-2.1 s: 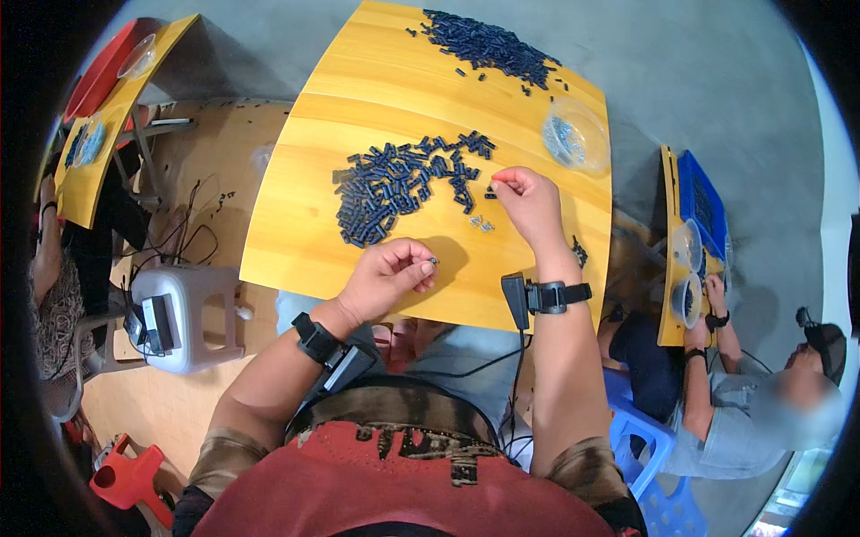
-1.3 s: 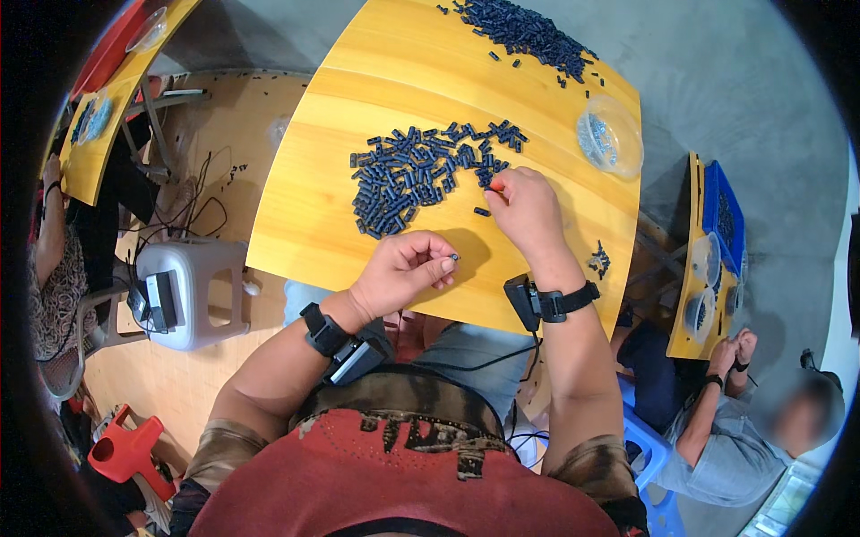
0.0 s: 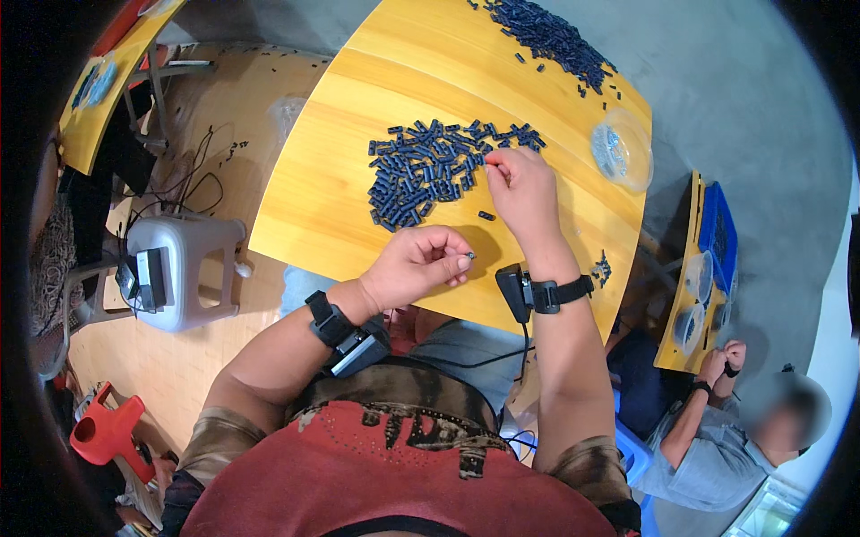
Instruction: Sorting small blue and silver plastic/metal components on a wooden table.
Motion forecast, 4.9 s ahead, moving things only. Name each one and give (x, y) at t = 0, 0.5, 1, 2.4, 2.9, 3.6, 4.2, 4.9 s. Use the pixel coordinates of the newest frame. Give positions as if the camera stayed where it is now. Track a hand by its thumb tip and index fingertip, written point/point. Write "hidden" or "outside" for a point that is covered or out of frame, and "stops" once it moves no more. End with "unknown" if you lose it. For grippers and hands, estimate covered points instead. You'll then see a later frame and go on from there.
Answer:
dark blue cylindrical housing: (470, 255) (471, 255) (470, 255) (468, 285) (463, 333) (462, 344) (456, 351) (449, 362)
small dark plastic plug: hidden hidden hidden (497, 284) (473, 330) (469, 343) (463, 355) (454, 361)
left hand: (465, 262)/(467, 264) (465, 262)/(468, 264) (467, 263)/(469, 263) (459, 293)/(461, 287) (457, 343)/(460, 336) (453, 355)/(455, 346) (448, 361)/(448, 353) (441, 372)/(441, 366)
right hand: (491, 170)/(492, 166) (486, 165)/(487, 162) (482, 170)/(483, 167) (495, 293)/(498, 281) (479, 336)/(481, 322) (473, 350)/(477, 339) (471, 360)/(472, 352) (459, 368)/(461, 359)

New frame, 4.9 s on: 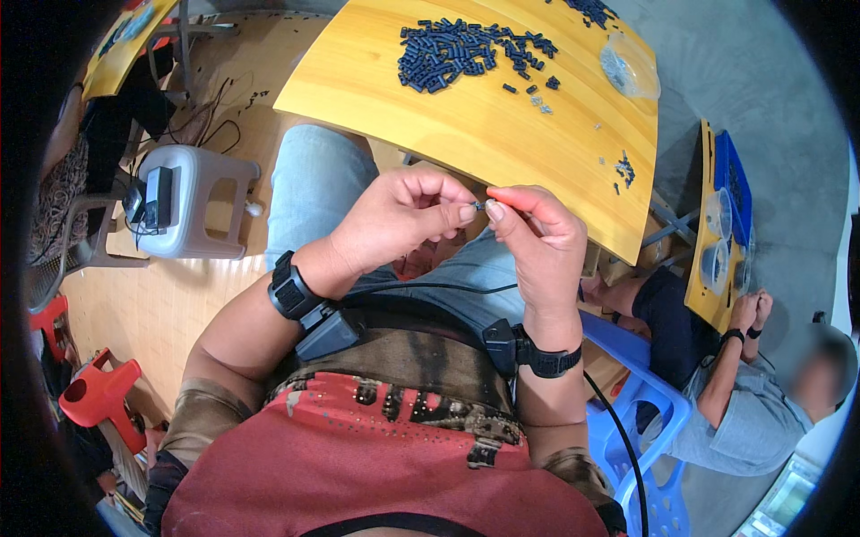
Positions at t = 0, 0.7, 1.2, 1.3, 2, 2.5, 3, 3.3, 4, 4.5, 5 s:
dark blue cylindrical housing: (477, 205) (476, 211) (472, 212) (463, 211) (464, 202) (467, 188) (469, 183) (469, 184) (471, 193) (478, 205) hidden
left hand: (469, 213)/(468, 215) (466, 221)/(466, 222) (463, 223)/(463, 224) (457, 223)/(457, 224) (453, 205)/(457, 213) (461, 194)/(465, 201) (463, 191)/(468, 198) (465, 188)/(470, 196) (465, 194)/(470, 201) (468, 207)/(472, 221) (491, 267)/(492, 275)
right hand: (489, 214)/(491, 199) (487, 216)/(491, 202) (481, 218)/(482, 205) (471, 219)/(472, 207) (457, 224)/(468, 196) (468, 210)/(479, 193) (470, 207)/(483, 204) (474, 204)/(487, 206) (473, 204)/(487, 202) (477, 220)/(485, 200) (596, 271)/(600, 269)

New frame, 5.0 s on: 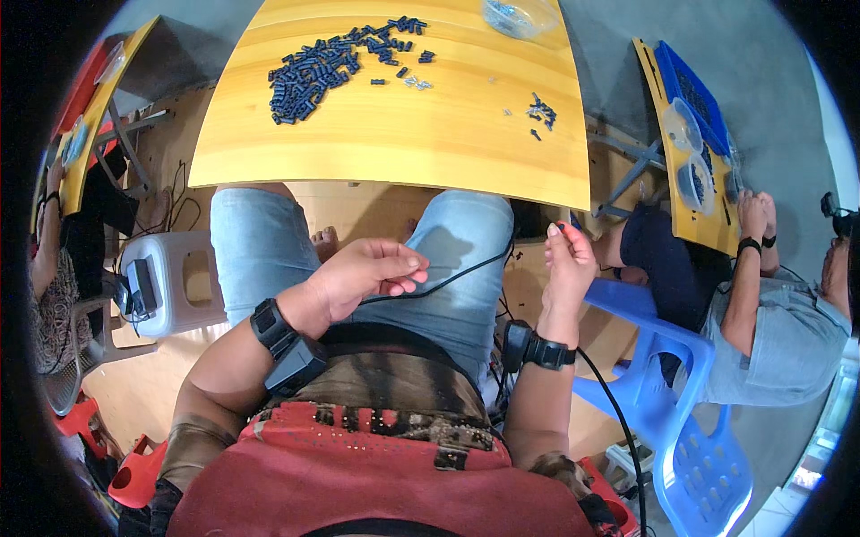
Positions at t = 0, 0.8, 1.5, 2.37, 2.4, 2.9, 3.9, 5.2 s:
left hand: (412, 262)/(421, 269) (408, 246)/(415, 254) (355, 223)/(369, 227) (340, 149)/(357, 150) (340, 144)/(357, 146) (359, 142)/(368, 150) (361, 146)/(369, 145) (355, 142)/(359, 144)
right hand: (548, 230)/(555, 227) (526, 234)/(531, 228) (395, 42)/(392, 37) (414, 76)/(409, 76) (414, 75)/(410, 74) (379, 147)/(376, 137) (434, 112)/(433, 107) (416, 95)/(421, 96)

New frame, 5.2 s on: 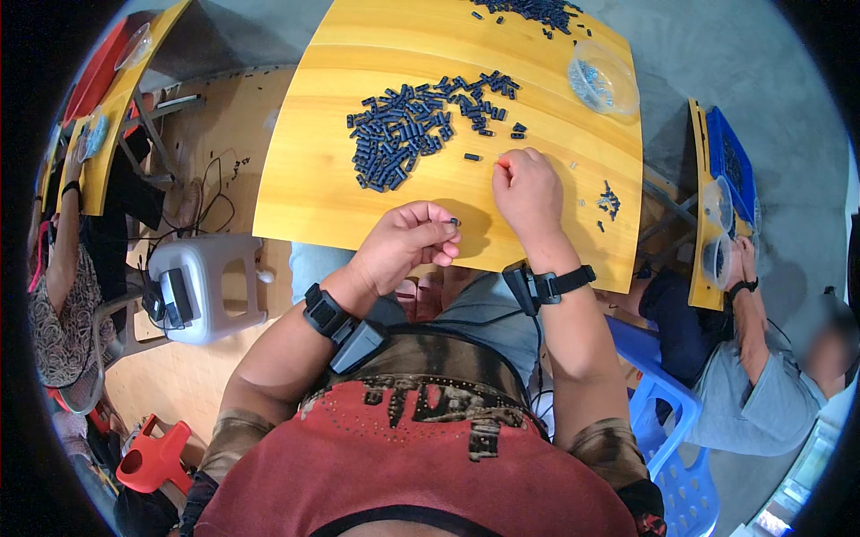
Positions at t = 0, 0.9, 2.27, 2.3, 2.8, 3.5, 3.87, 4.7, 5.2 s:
dark blue cylindrical housing: (454, 222) (459, 229) (468, 239) (468, 239) (469, 245) (467, 246) (466, 246) (471, 234) (468, 229)
tiny silver spring: hidden (506, 188) (472, 233) (472, 232) (474, 239) (475, 248) hidden hidden hidden
left hand: (447, 226)/(450, 226) (451, 236)/(455, 230) (463, 248)/(467, 244) (463, 248)/(467, 244) (465, 257)/(466, 251) unknown
right hand: (502, 170)/(505, 172) (511, 194)/(511, 190) (475, 236)/(475, 232) (475, 237)/(475, 233) (476, 243)/(478, 241) (477, 251)/(479, 247) (475, 263)/(478, 250) (471, 253)/(478, 237) (465, 249)/(472, 227)

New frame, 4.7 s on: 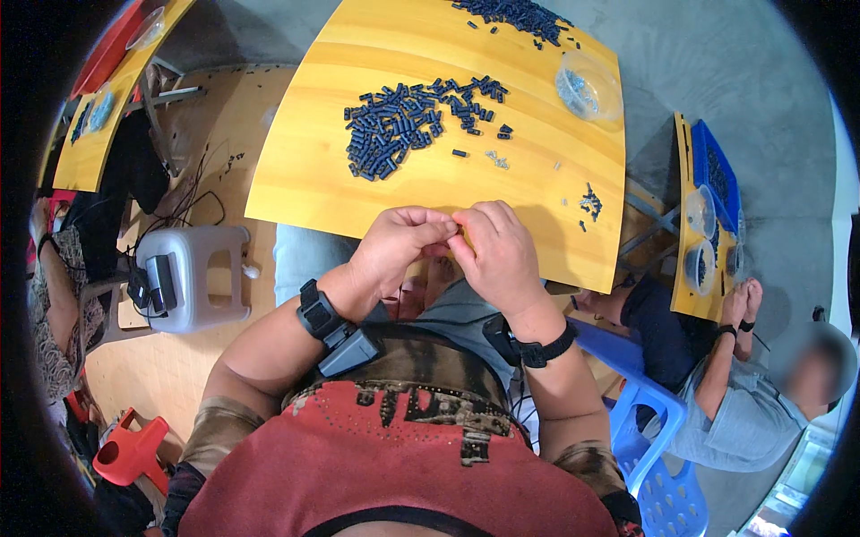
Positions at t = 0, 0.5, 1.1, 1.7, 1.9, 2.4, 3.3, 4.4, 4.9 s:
dark blue cylindrical housing: (457, 226) (454, 220) (444, 204) (445, 208) (446, 207) (454, 221) hidden (458, 256) (451, 259)
small dark plastic plug: hidden hidden hidden (507, 128) (527, 131) (475, 198) (473, 243) (462, 251) hidden
left hand: (446, 226)/(454, 228) (446, 219)/(452, 223) (436, 204)/(439, 210) (437, 211)/(441, 214) (437, 211)/(442, 215) (446, 227)/(450, 229) unknown
right hand: (456, 241)/(463, 225) (451, 238)/(458, 216) (520, 134)/(518, 127) (511, 133)/(511, 127) (525, 142)/(527, 135) (474, 209)/(475, 198) (479, 246)/(480, 234) (464, 257)/(465, 248) (456, 264)/(457, 256)

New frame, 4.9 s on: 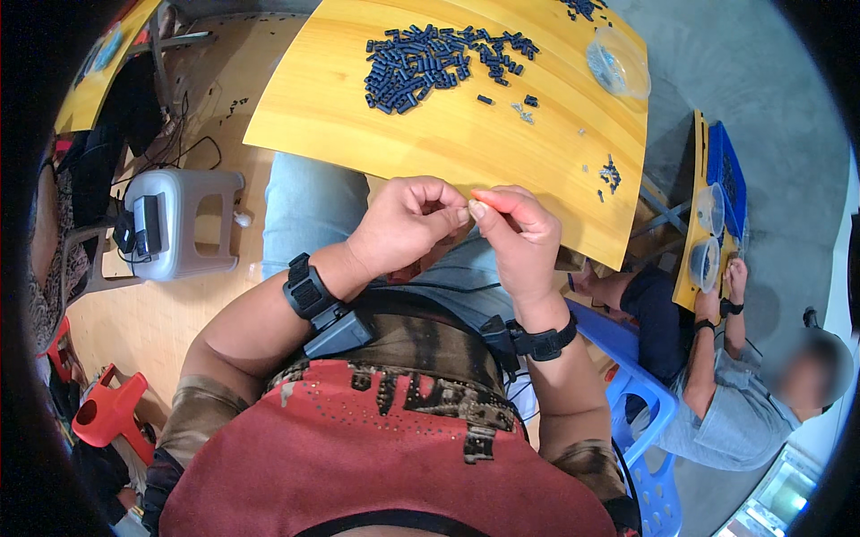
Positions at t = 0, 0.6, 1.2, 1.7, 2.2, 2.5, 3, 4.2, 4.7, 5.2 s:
dark blue cylindrical housing: (468, 207) (486, 124) (426, 133) (423, 136) (418, 139) (405, 158) (409, 162) (392, 164) (459, 246) (467, 271)
small dark plastic plug: hidden hidden hidden hidden hidden hidden hidden hidden (488, 250) (489, 269)
left hand: (463, 218)/(462, 220) (473, 131)/(480, 138) (415, 138)/(424, 139) (413, 139)/(424, 142) (407, 141)/(418, 146) (394, 160)/(405, 165) (396, 166)/(409, 167) (381, 165)/(390, 168) (448, 250)/(450, 249) (459, 278)/(461, 276)
right hand: (473, 211)/(476, 202) (462, 177)/(459, 172) (487, 225)/(484, 220) (466, 227)/(466, 223) (469, 265)/(465, 257) (459, 271)/(459, 262) (413, 262)/(415, 261) (417, 263)/(417, 259) (491, 259)/(494, 248) (491, 273)/(495, 261)

